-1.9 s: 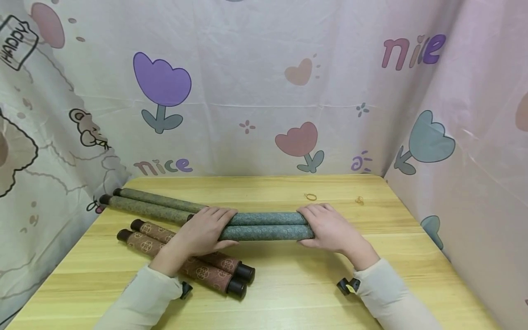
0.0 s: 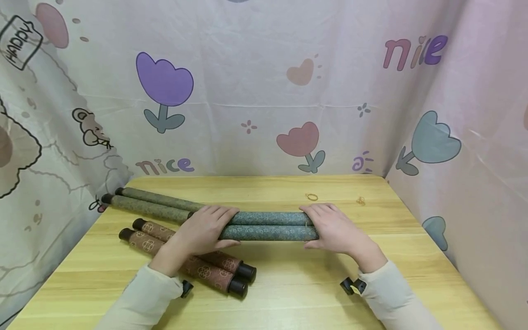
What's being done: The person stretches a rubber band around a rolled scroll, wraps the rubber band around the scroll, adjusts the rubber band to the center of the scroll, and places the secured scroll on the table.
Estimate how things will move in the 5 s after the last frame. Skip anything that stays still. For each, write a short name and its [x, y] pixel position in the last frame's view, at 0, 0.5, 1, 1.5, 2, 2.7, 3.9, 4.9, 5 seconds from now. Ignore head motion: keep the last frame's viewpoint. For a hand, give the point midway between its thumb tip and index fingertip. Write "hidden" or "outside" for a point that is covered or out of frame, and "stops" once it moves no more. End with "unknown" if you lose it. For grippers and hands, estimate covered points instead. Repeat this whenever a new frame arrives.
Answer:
blue patterned scroll: [266, 225] [267, 226] [269, 231] [266, 227] [267, 228] [268, 228] [269, 229] [275, 234] [275, 233]
yellow rubber band: [306, 225] [303, 225] [300, 226] [297, 226] [295, 227] [293, 228] [289, 229] [288, 234] [284, 233]
right hand: [297, 228] [294, 229] [283, 235] [293, 229] [290, 232] [288, 231] [286, 232] [274, 238] [276, 236]

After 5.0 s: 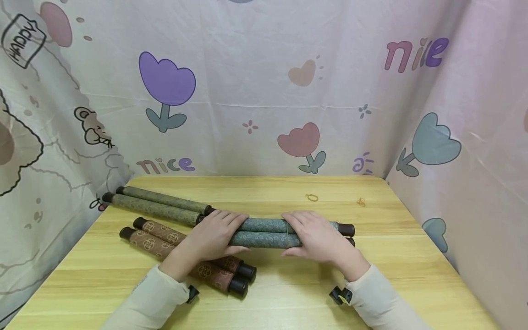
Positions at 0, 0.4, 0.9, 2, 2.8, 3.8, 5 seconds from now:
blue patterned scroll: [276, 233] [275, 233] [279, 235] [272, 226] [272, 225] [278, 217] [285, 213]
yellow rubber band: [285, 233] [286, 233] [287, 236] [275, 225] [272, 225] [280, 216] [288, 212]
left hand: [242, 234] [242, 234] [247, 236] [237, 230] [237, 230] [245, 218] [257, 214]
right hand: [277, 236] [282, 235] [274, 238] [298, 226] [296, 227] [301, 216] [308, 211]

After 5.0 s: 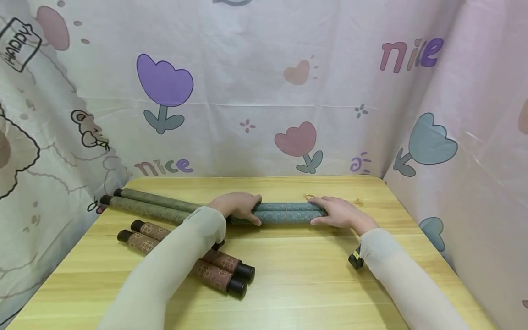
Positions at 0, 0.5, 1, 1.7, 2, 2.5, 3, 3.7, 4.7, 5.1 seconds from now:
left hand: [256, 215] [258, 216] [257, 215] [257, 216] [258, 216] [258, 216] [258, 217] [257, 218] [262, 207] [269, 200]
right hand: [305, 211] [305, 213] [304, 211] [303, 210] [302, 203] [305, 196] [304, 198] [305, 200] [307, 192] [301, 192]

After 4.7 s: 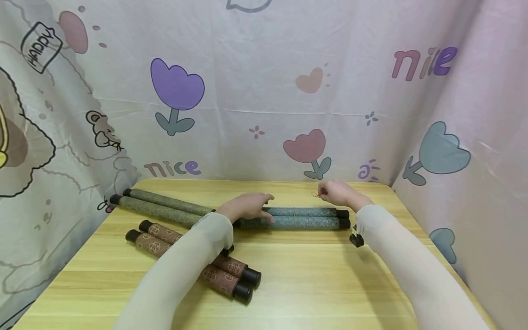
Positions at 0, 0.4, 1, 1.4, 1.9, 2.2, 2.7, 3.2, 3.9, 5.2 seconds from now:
yellow rubber band: [316, 194] [312, 195] [303, 198] [294, 207] [288, 218] [286, 222] [285, 227] [282, 231] [287, 231] [287, 219]
left hand: [270, 211] [277, 204] [283, 200] [284, 210] [282, 223] [279, 226] [277, 229] [276, 232] [277, 234] [268, 228]
right hand: [315, 198] [309, 197] [302, 202] [294, 211] [287, 220] [284, 223] [281, 226] [279, 228] [285, 228] [298, 215]

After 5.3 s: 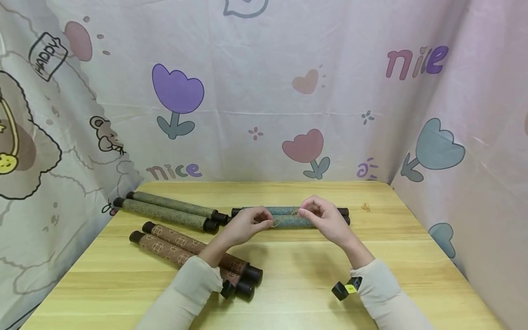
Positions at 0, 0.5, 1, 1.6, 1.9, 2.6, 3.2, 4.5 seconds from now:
reddish-brown patterned scroll: [192, 257] [192, 257] [192, 257] [192, 257] [192, 257] [198, 254] [197, 255] [222, 228]
yellow rubber band: [286, 216] [287, 217] [299, 218] [313, 219] [319, 219] [323, 220] [323, 220] [313, 231]
left hand: [268, 225] [270, 226] [254, 229] [229, 245] [217, 250] [197, 264] [194, 259] [218, 232]
right hand: [295, 213] [295, 213] [301, 211] [312, 216] [315, 217] [314, 220] [315, 219] [308, 228]

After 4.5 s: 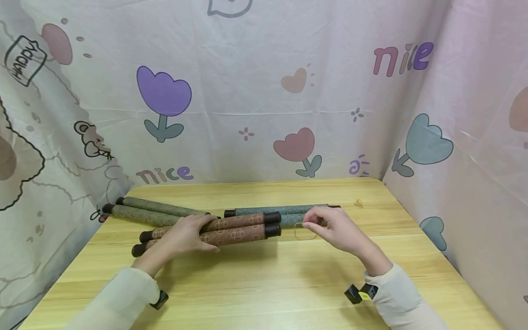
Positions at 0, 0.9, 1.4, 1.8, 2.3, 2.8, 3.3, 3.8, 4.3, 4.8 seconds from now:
reddish-brown patterned scroll: [210, 234] [241, 236] [249, 245] [247, 248] [241, 252] [245, 249] [236, 232] [243, 228] [242, 220] [245, 214]
yellow rubber band: [304, 231] [305, 230] [308, 240] [310, 248] [311, 259] [313, 246] [315, 224] [319, 216] [312, 202] [311, 193]
left hand: [211, 235] [239, 239] [244, 247] [245, 252] [247, 258] [250, 255] [246, 234] [244, 230] [242, 223] [245, 216]
right hand: [300, 228] [302, 218] [303, 220] [304, 224] [304, 220] [306, 213] [313, 207] [318, 205] [317, 201] [317, 201]

